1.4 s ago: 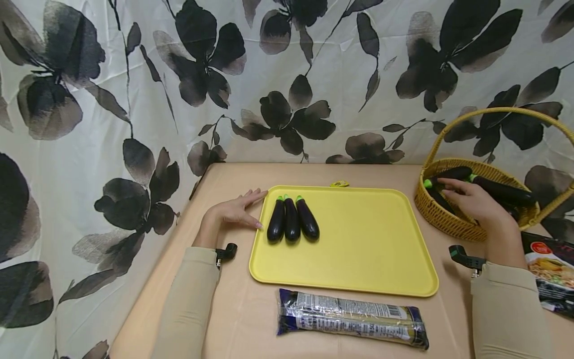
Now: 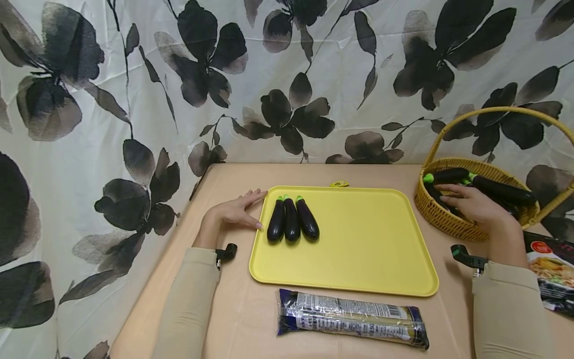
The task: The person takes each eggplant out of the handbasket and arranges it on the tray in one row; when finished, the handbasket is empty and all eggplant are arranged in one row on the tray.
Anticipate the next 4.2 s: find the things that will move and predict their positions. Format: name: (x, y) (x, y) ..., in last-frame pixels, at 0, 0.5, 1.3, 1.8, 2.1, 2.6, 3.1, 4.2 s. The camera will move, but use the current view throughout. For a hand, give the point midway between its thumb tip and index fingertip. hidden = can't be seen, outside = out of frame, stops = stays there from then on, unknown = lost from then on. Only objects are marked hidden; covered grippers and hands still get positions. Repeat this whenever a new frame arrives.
dark eggplant with green stem: (441, 196) (441, 193) (449, 174) (432, 168) (409, 173) (377, 185) (353, 197) (332, 220)
right hand: (440, 191) (440, 186) (453, 168) (435, 166) (411, 171) (376, 182) (350, 195) (327, 217)

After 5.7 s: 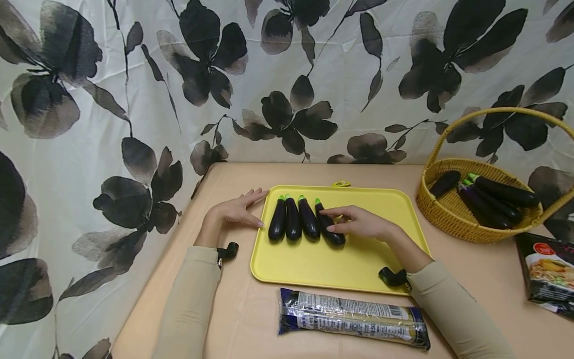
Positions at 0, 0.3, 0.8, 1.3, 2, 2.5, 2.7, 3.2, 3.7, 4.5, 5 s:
right hand: (323, 222) (324, 222) (323, 223) (328, 218) (326, 221) (347, 196) (363, 182) (412, 165) (444, 171) (473, 193) (475, 201)

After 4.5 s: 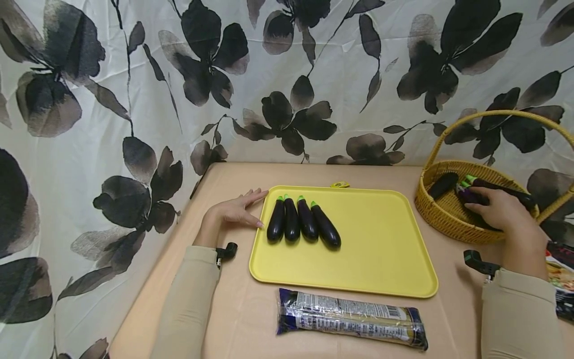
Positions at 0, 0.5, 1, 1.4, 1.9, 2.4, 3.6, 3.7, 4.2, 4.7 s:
slender eggplant with purple stem: (479, 205) (480, 206) (474, 203) (472, 202) (471, 196) (463, 187) (397, 184) (391, 185) (371, 194) (358, 209)
right hand: (471, 194) (472, 202) (461, 203) (461, 203) (469, 185) (460, 177) (399, 177) (391, 179) (368, 190) (354, 205)

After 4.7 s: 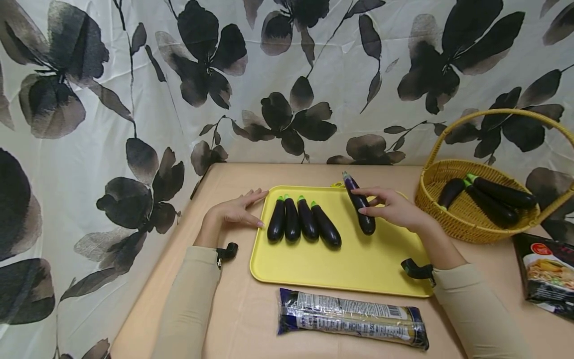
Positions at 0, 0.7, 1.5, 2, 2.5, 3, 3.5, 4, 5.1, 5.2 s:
slender eggplant with purple stem: (360, 205) (349, 221) (344, 224) stops
right hand: (356, 202) (342, 218) (337, 221) (336, 222) (351, 207) (380, 186) (412, 177) (442, 172) (487, 182) (489, 183)

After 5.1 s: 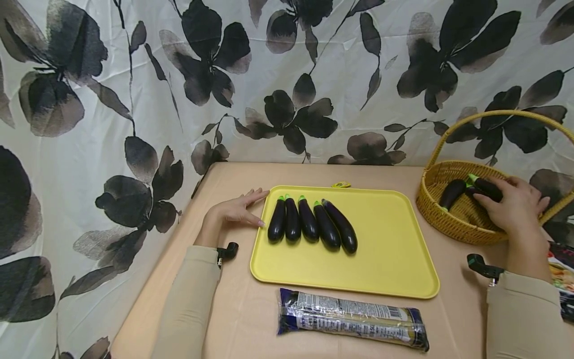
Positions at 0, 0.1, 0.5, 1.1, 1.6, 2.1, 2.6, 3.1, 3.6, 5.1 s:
dark eggplant with green stem: (500, 193) (501, 194) (491, 199) (484, 203) (480, 204) (475, 198) (472, 185) (464, 181) (446, 180) (368, 213)
right hand: (489, 183) (491, 184) (481, 189) (474, 196) (466, 201) (475, 192) (470, 180) (460, 181) (447, 184) (368, 215)

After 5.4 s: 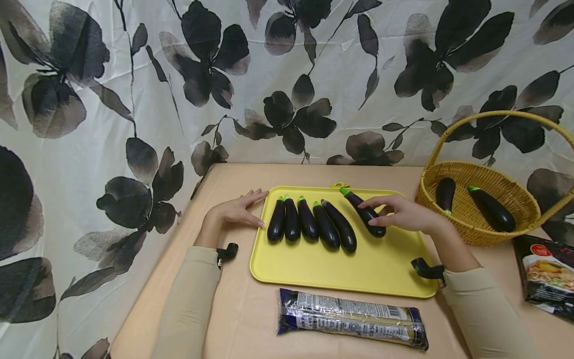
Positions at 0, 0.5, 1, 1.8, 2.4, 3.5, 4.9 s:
dark eggplant with green stem: (365, 213) (360, 223) stops
dark eggplant with green stem: (492, 209) (492, 209) (492, 209) (492, 209) (492, 209) hidden (478, 209)
right hand: (363, 217) (358, 225) (355, 227) (355, 223) (379, 193) (453, 176) (474, 201)

